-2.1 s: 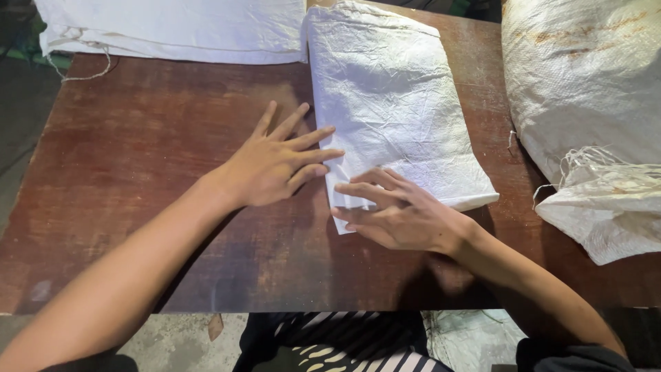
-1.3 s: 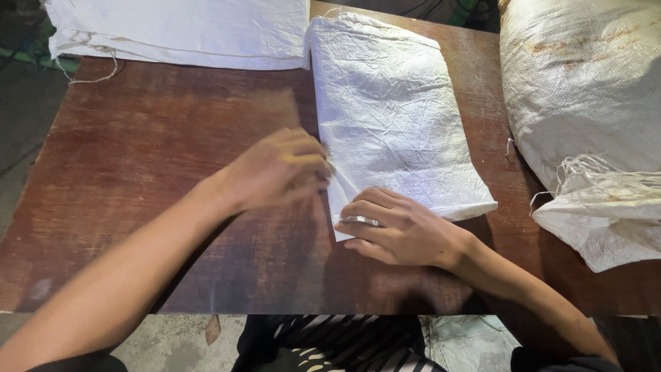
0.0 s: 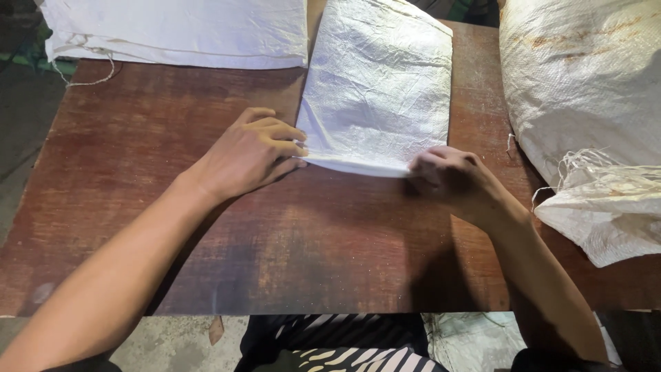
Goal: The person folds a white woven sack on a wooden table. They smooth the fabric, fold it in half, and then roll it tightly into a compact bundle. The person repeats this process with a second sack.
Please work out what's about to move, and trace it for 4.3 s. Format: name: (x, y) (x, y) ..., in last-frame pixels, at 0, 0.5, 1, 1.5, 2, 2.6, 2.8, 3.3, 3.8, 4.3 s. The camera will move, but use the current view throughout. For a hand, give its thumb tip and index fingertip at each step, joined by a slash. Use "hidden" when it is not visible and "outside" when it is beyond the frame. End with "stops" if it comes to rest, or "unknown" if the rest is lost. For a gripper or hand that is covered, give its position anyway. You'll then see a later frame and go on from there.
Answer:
left hand: (301, 164)/(299, 155) (303, 164)/(307, 150) (328, 170)/(332, 162) (323, 148)/(322, 145) (313, 148)/(313, 146) (304, 146)/(307, 140) (303, 145)/(305, 141) (330, 173)/(326, 145) (336, 174)/(333, 170) (331, 157)/(333, 156)
right hand: (408, 186)/(407, 173) (426, 186)/(425, 184) (425, 191)/(424, 190) (432, 167)/(426, 162) (428, 182)/(423, 175) (430, 165)/(428, 171) (425, 166)/(425, 172) (395, 189)/(403, 165) (395, 188)/(395, 184) (398, 174)/(395, 170)

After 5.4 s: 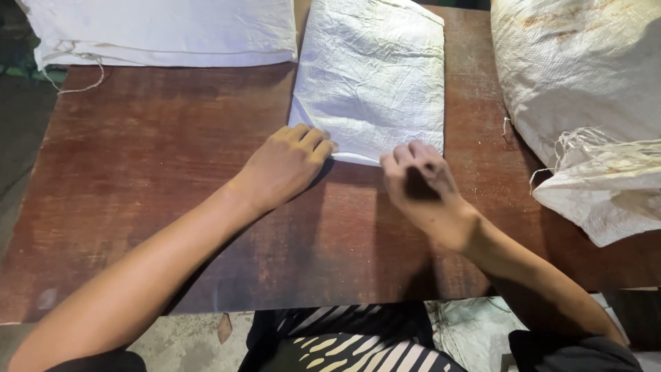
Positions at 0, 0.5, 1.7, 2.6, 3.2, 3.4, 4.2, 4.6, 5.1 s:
small white woven sack: (371, 80) (375, 79) (376, 79) (372, 72) (374, 62) (377, 67) (374, 72) stops
left hand: (319, 161)/(328, 148) (326, 141)/(319, 137) (312, 142)/(290, 138) (294, 149)/(296, 138) (300, 127)/(289, 131) (304, 128)/(287, 134) (301, 129)/(287, 121) (296, 141)/(292, 130) (294, 131)/(287, 128)
right hand: (397, 173)/(398, 170) (394, 152)/(394, 148) (424, 158)/(415, 158) (420, 177)/(416, 160) (433, 153)/(434, 146) (435, 153)/(434, 150) (423, 167)/(421, 151) (425, 163)/(423, 151) (428, 148)/(422, 145)

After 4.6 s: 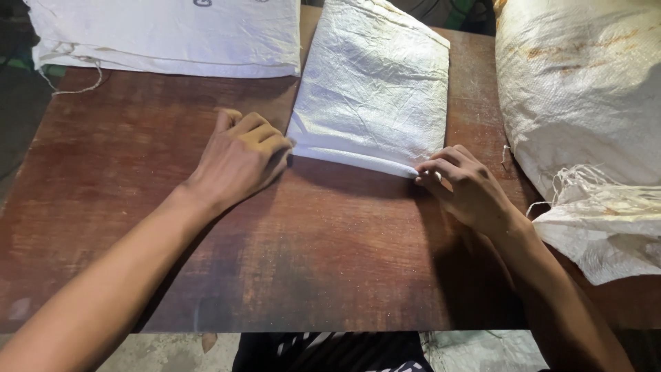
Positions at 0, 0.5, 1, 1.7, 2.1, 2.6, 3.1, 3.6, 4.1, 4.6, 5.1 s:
left hand: (287, 155)/(284, 143) (285, 144)/(279, 140) (288, 143)/(270, 152) (288, 158)/(281, 148) (287, 150)/(279, 147) (292, 149)/(286, 138) (297, 175)/(297, 152) (291, 154)/(287, 144) (295, 141)/(285, 140) (293, 158)/(286, 146) (286, 140)/(278, 140)
right hand: (420, 182)/(418, 170) (423, 166)/(417, 163) (421, 175)/(417, 171) (422, 182)/(416, 171) (431, 172)/(421, 168) (427, 172)/(422, 166) (428, 169)/(423, 164) (427, 167)/(422, 162) (421, 172)/(417, 162) (424, 167)/(419, 159) (436, 154)/(425, 149)

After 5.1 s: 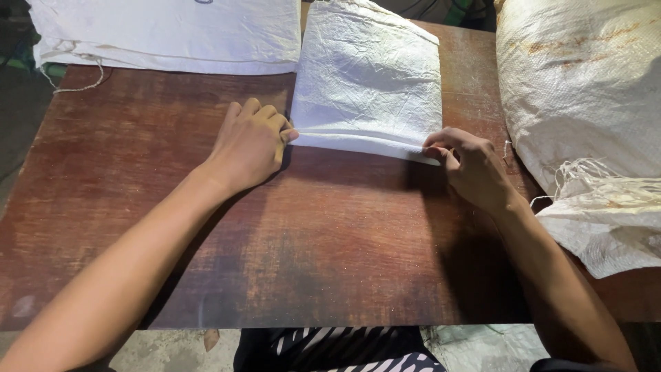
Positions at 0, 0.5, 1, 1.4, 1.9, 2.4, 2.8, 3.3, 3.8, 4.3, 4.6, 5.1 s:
left hand: (289, 135)/(281, 135) (297, 127)/(277, 138) (299, 131)/(276, 126) (302, 146)/(309, 131) (308, 144)/(300, 131) (307, 139)/(294, 134) (304, 151)/(295, 139) (293, 136)/(289, 137) (300, 131)/(282, 125) (294, 132)/(287, 123) (293, 127)/(286, 131) (297, 120)/(283, 122)
right hand: (438, 149)/(427, 145) (423, 160)/(422, 149) (423, 159)/(422, 149) (424, 157)/(420, 149) (425, 158)/(420, 153) (428, 155)/(422, 154) (419, 163)/(417, 154) (435, 154)/(422, 143) (419, 158)/(421, 149) (431, 151)/(420, 139) (436, 144)/(421, 137) (420, 158)/(417, 145)

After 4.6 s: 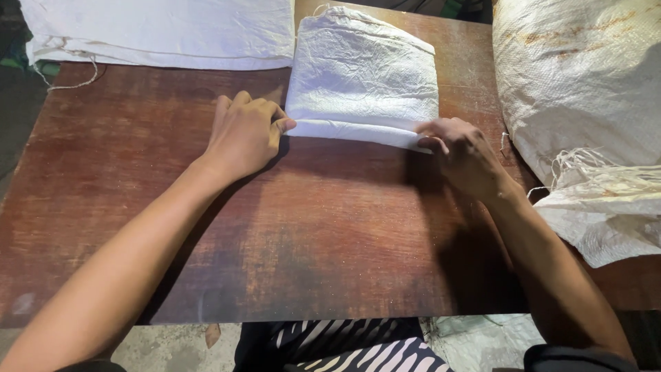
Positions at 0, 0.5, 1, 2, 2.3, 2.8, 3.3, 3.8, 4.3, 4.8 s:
small white woven sack: (362, 81) (363, 81) (364, 81) (362, 87) (366, 87) (363, 91) (360, 93) (359, 92) (362, 92) (359, 101)
left hand: (290, 124)/(283, 128) (294, 116)/(279, 118) (294, 136)/(292, 118) (295, 118)/(275, 134) (294, 119)/(283, 111) (292, 135)/(288, 118) (297, 123)/(278, 131) (299, 124)/(281, 123) (288, 134)/(286, 113) (291, 124)/(279, 127)
right hand: (433, 138)/(418, 131) (417, 152)/(414, 139) (425, 149)/(415, 135) (410, 156)/(416, 141) (415, 156)/(414, 140) (420, 144)/(420, 133) (419, 150)/(418, 135) (426, 143)/(419, 132) (421, 138)/(420, 131) (423, 136)/(424, 132)

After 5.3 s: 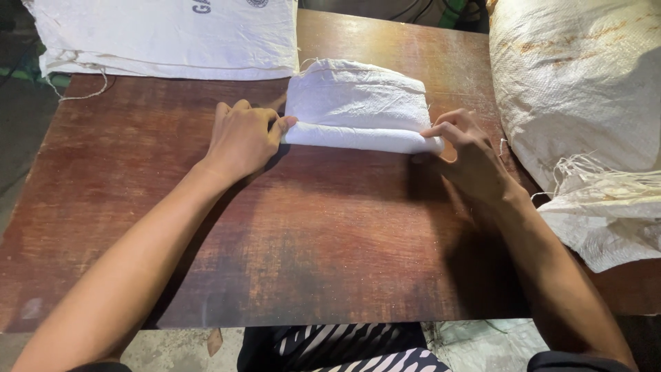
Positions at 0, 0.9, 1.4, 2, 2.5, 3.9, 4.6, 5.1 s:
small white woven sack: (357, 109) (359, 109) (356, 113) (358, 113) (356, 117) (355, 122) (359, 140) (352, 144)
left hand: (292, 119)/(276, 137) (297, 138)/(285, 120) (292, 123)/(283, 119) (292, 139)/(281, 115) (286, 136)/(282, 118) (286, 114)/(271, 131) (300, 133)/(292, 114) (298, 124)/(291, 121)
right hand: (420, 156)/(424, 135) (420, 144)/(425, 135) (424, 133)/(429, 127) (423, 162)/(422, 132) (426, 158)/(422, 137) (420, 158)/(412, 123) (415, 144)/(412, 131) (412, 140)/(408, 134)

